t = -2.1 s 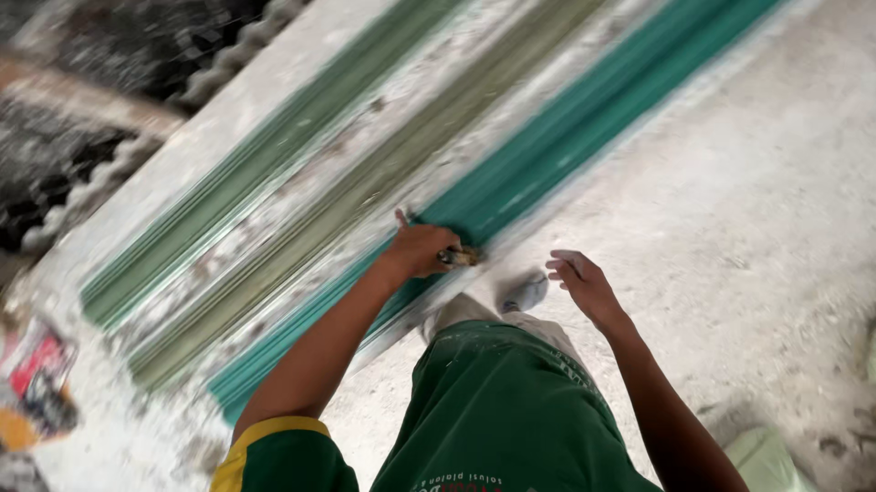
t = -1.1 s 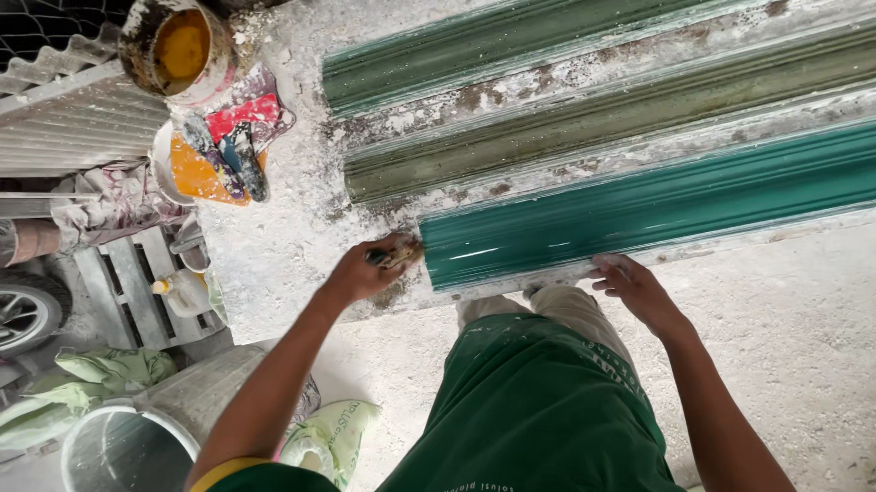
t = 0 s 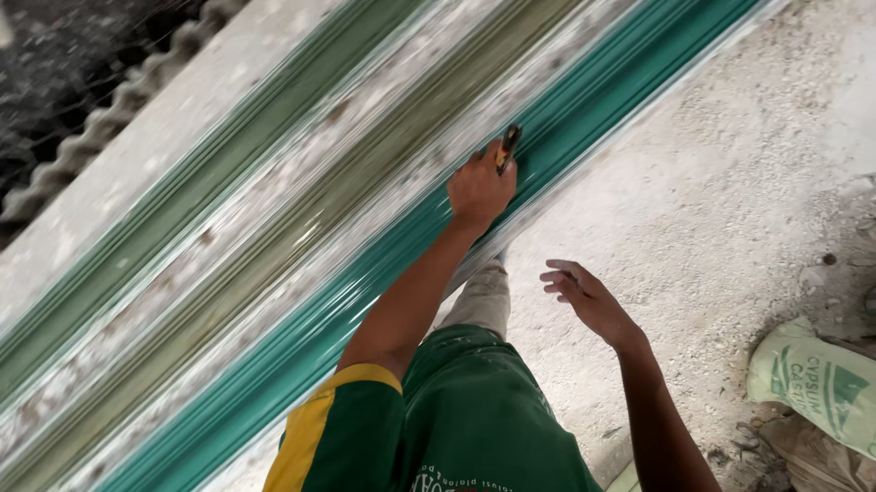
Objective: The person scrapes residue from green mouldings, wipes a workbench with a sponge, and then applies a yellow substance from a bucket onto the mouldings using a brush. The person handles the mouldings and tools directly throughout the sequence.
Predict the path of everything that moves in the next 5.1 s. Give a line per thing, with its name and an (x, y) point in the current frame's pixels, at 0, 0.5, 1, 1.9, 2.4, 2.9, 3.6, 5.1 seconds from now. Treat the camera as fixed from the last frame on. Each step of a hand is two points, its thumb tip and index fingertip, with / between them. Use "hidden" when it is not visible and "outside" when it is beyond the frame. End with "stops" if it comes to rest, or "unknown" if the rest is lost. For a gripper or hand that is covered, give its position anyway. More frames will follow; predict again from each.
small paintbrush with black and yellow handle: (505, 150) outside outside outside (576, 77) (387, 230) (198, 426) outside
left hand: (510, 160)/(500, 140) (704, 1)/outside outside outside (574, 80)/(567, 43) (384, 228)/(367, 205) (197, 423)/(174, 399) outside
right hand: (557, 274)/(547, 263) (753, 107)/(729, 107) outside outside outside (488, 148)/(474, 140) (217, 356)/(217, 356) (203, 423)/(212, 407)

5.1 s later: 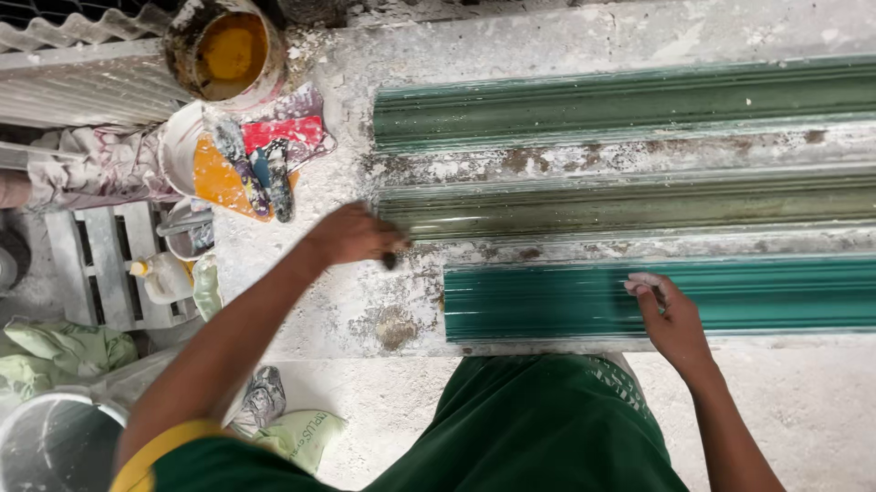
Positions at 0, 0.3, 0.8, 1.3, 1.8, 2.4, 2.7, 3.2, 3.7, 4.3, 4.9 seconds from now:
small paintbrush with black and yellow handle: (391, 247) (561, 240) (817, 219) outside outside outside outside outside outside outside (631, 176)
left hand: (390, 253)/(406, 237) (545, 246)/(565, 235) (793, 229)/(808, 214) outside outside outside outside outside outside outside (629, 186)/(636, 155)
right hand: (641, 288)/(633, 277) (669, 311)/(660, 300) (791, 382)/(782, 367) outside outside outside outside outside outside outside (855, 171)/(839, 153)

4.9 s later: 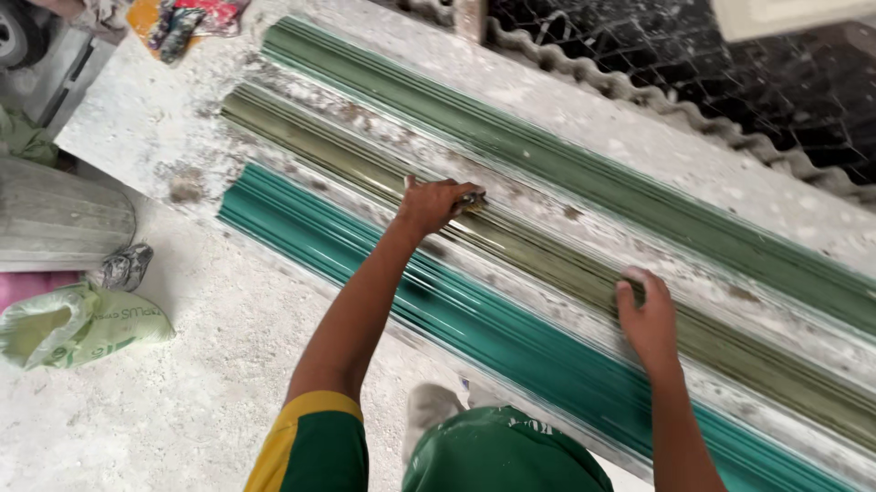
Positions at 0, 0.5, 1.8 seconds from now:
small paintbrush with black and yellow handle: (468, 202) (325, 148) (262, 69)
left hand: (464, 209)/(479, 188) (314, 156)/(338, 133) (264, 67)/(287, 71)
right hand: (621, 281)/(626, 268) (506, 222)/(516, 216) (517, 241)/(549, 249)

